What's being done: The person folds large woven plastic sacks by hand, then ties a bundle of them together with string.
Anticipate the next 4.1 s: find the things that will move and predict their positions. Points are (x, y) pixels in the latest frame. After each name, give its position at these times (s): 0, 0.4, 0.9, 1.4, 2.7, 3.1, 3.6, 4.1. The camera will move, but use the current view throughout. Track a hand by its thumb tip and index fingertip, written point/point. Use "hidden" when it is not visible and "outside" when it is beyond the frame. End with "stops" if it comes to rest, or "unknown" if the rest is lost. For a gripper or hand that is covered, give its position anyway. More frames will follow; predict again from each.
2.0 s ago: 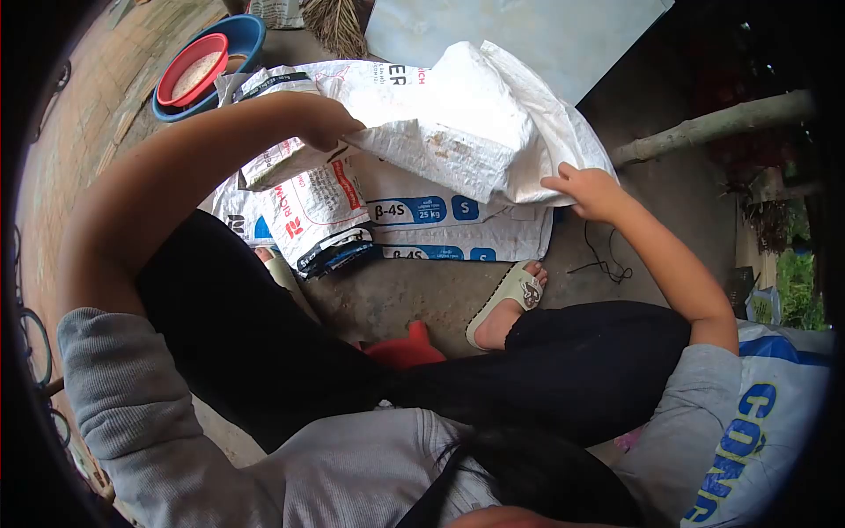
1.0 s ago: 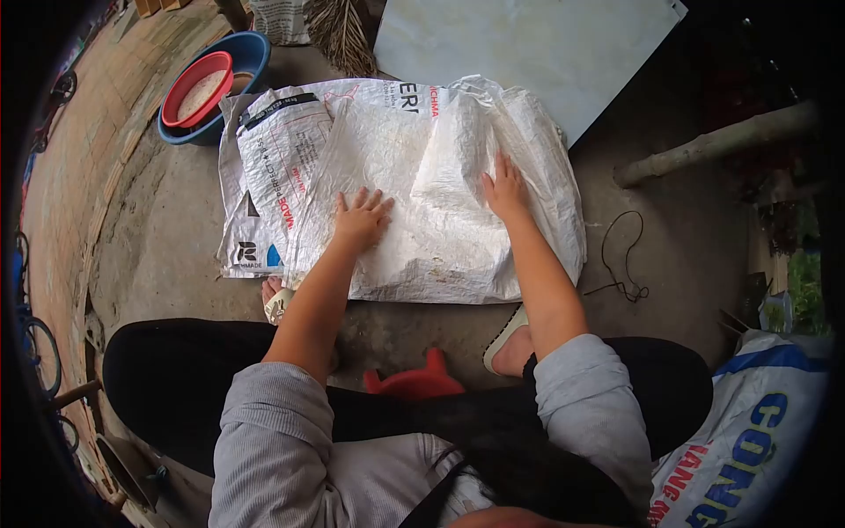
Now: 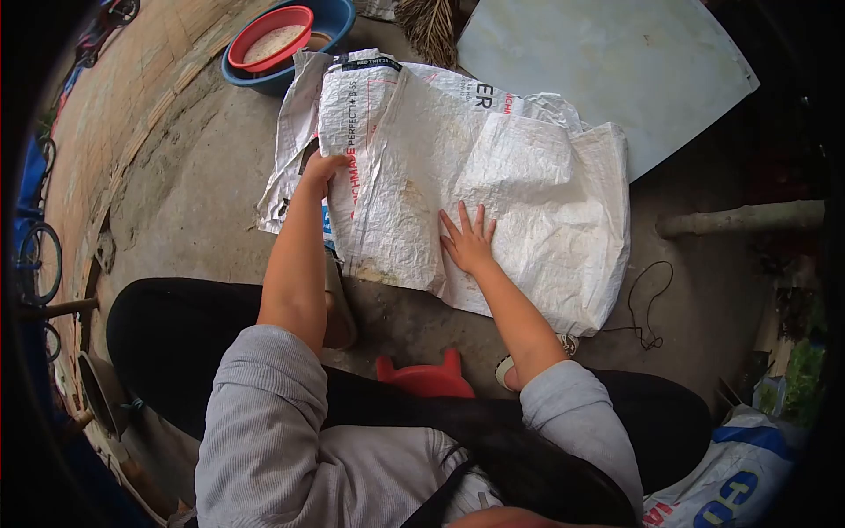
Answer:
plain white woven sack: (491, 205) (502, 210) (534, 220) (534, 220) (541, 218) (530, 215) (523, 209) (529, 219)
folded sack bundle with red Richmade print and black trim: (350, 139) (357, 87) (407, 195) (410, 183) (465, 309) (463, 321) (476, 356) (504, 339)
left hand: (349, 158)/(347, 147) (316, 46)/(317, 36) (371, 191)/(364, 185) (370, 170)/(356, 157) (470, 171)/(461, 157) (453, 178)/(442, 163) (529, 209)/(507, 156) (549, 203)/(534, 191)
right hand: (443, 238)/(443, 212) (441, 238)/(443, 210) (464, 221)/(460, 204) (439, 212)/(462, 187) (511, 206)/(545, 196) (492, 213)/(515, 200) (476, 209)/(475, 202) (554, 188)/(547, 197)

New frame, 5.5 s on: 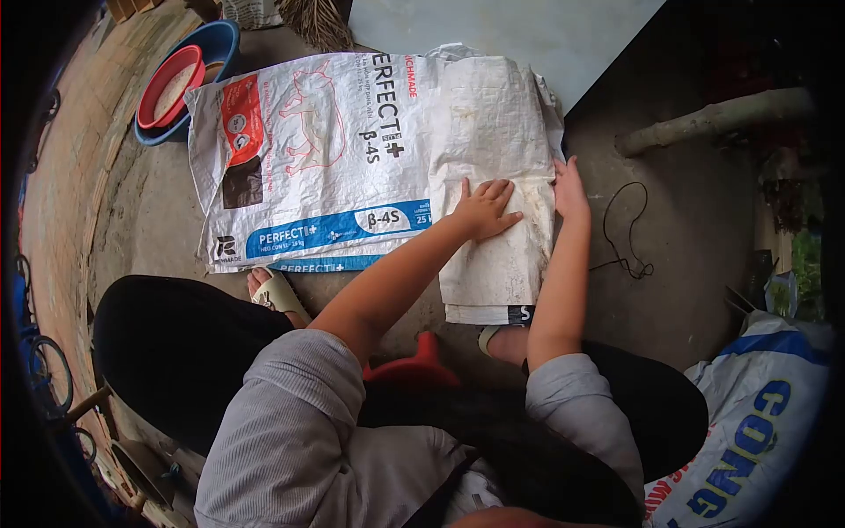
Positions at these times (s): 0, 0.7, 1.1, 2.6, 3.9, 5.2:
plain white woven sack: (492, 178) (480, 185) (411, 189) (393, 189) (382, 161) (269, 145)
white Perfect feed sack with blue trim: (370, 152) (370, 152) (370, 152) (370, 152) (370, 152) (358, 132)
white Perfect feed sack with blue trim: (323, 267) (323, 267) (323, 267) (323, 267) (323, 267) (405, 235)
left hand: (517, 217)/(508, 184) (449, 175)/(430, 166) (377, 165)/(377, 165) (368, 190)/(351, 184) (346, 149)/(339, 148) (224, 189)/(222, 183)
right hand: (560, 152)/(541, 155) (484, 180)/(507, 156) (389, 184)/(412, 153) (386, 153)/(402, 118) (412, 129)/(449, 110) (293, 216)/(293, 186)

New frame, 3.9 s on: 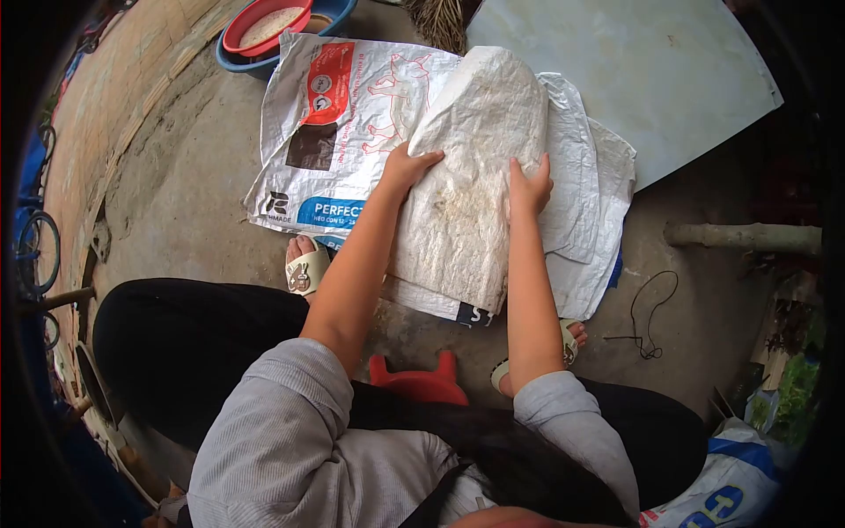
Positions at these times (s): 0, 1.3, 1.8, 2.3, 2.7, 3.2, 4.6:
plain white woven sack: (469, 178) (359, 118) hidden hidden hidden hidden hidden
white Perfect feed sack with blue trim: (383, 132) (447, 135) (519, 164) (563, 169) (545, 162) (573, 156) (519, 163)
white Perfect feed sack with blue trim: (581, 271) (478, 260) (419, 112) (458, 129) (447, 132) (463, 148) (416, 160)
left hand: (441, 155)/(430, 149) (297, 144)/(295, 137) (441, 149)/(412, 94) (492, 194)/(499, 176) (424, 77)/(411, 67) (489, 140)/(446, 95) (435, 162)/(385, 121)
right hand: (507, 160)/(544, 153) (360, 198)/(369, 168) (418, 198)/(416, 176) (500, 152)/(488, 152) (459, 169)/(484, 152) (522, 153)/(490, 154) (443, 144)/(432, 155)

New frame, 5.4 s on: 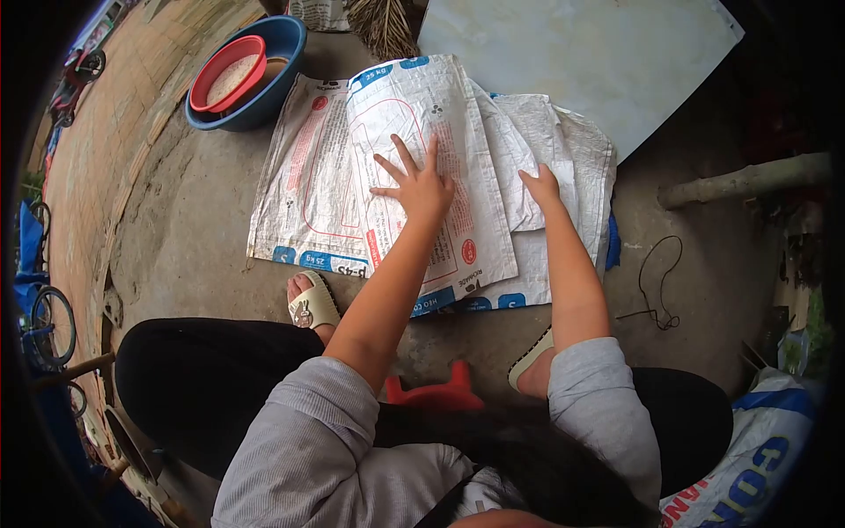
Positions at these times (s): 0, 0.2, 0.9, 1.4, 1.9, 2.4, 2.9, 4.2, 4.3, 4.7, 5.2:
white Perfect feed sack with blue trim: (508, 165) (517, 165) (498, 181) (505, 186) hidden hidden hidden hidden hidden hidden hidden
white Perfect feed sack with blue trim: (422, 185) (434, 183) (412, 171) (428, 177) (425, 185) (479, 195) (536, 208) (495, 217) (473, 213) (365, 167) (343, 180)
left hand: (447, 181)/(426, 139) (463, 193)/(456, 151) (425, 162)/(416, 116) (438, 150)/(432, 123) (392, 154)/(370, 155) (494, 166)/(453, 142) (591, 213)/(569, 187) (472, 181)/(452, 178) (446, 172)/(428, 170) (318, 121)/(306, 114) (312, 159)/(281, 153)
right hand: (520, 172)/(535, 163) (519, 178)/(530, 174) (526, 235)/(532, 236) (447, 183)/(455, 177) (448, 182)/(460, 185) (495, 192)/(516, 193) (599, 192)/(580, 198) (542, 199)/(529, 207) (518, 190)/(508, 198) (394, 148)/(395, 151) (359, 185)/(383, 183)

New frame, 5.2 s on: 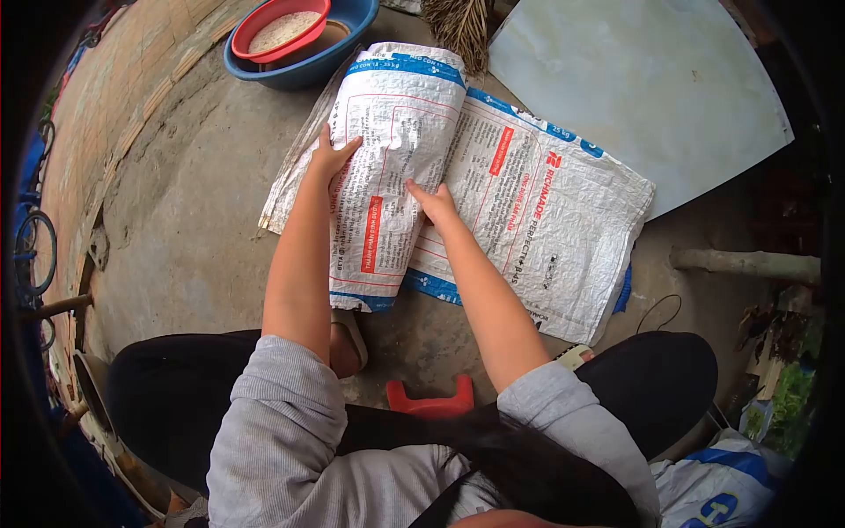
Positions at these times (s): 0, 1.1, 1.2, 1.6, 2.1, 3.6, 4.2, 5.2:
white Perfect feed sack with blue trim: (389, 172) (376, 164) (379, 162) (400, 159) (438, 171) hidden hidden hidden
white Perfect feed sack with blue trim: (495, 198) (495, 198) (495, 198) (505, 204) (537, 225) (533, 213) (523, 215) (519, 225)
left hand: (362, 142)/(325, 125) (326, 129)/(287, 136) (329, 127)/(291, 140) (366, 118)/(352, 112) (414, 117)/(402, 128) (528, 111)/(521, 104) (485, 171)/(484, 185) (544, 248)/(515, 234)
right hand: (407, 183)/(428, 184) (392, 173)/(420, 187) (392, 174)/(420, 188) (416, 175)/(433, 180) (458, 157)/(459, 169) (566, 219)/(570, 210) (560, 227)/(557, 218) (577, 203)/(573, 204)

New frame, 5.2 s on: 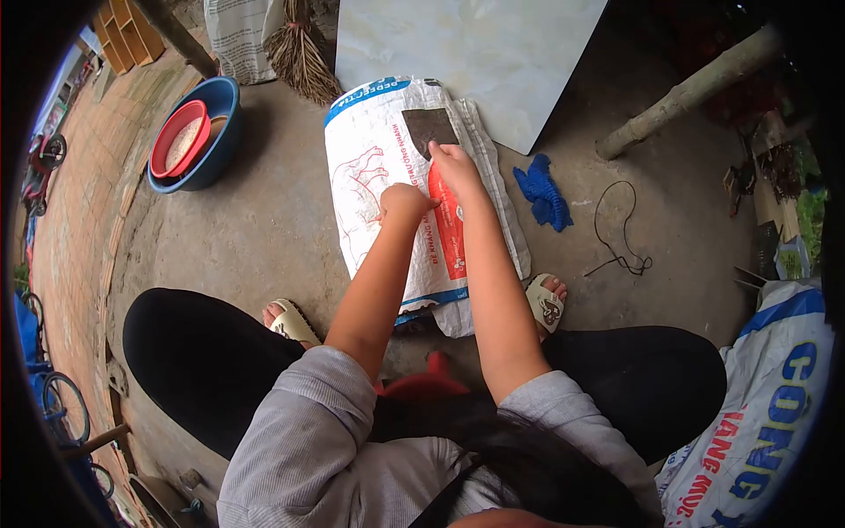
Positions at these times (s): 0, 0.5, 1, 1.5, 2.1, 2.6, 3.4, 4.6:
white Perfect feed sack with blue trim: (409, 198) (407, 204) (401, 199) (423, 207) (448, 214) (464, 218) (466, 220) (468, 228)
left hand: (434, 203)/(406, 206) (325, 178)/(324, 189) (338, 173)/(354, 181) (431, 179)/(400, 155) (485, 201)/(455, 174) (475, 168)/(461, 155) (481, 191)/(469, 165) (485, 204)/(479, 175)
right hand: (432, 149)/(439, 153) (430, 181)/(467, 169) (435, 178)/(445, 178) (458, 196)/(436, 201) (519, 144)/(516, 153) (484, 154)/(528, 146) (495, 179)/(529, 169) (529, 192)/(553, 189)

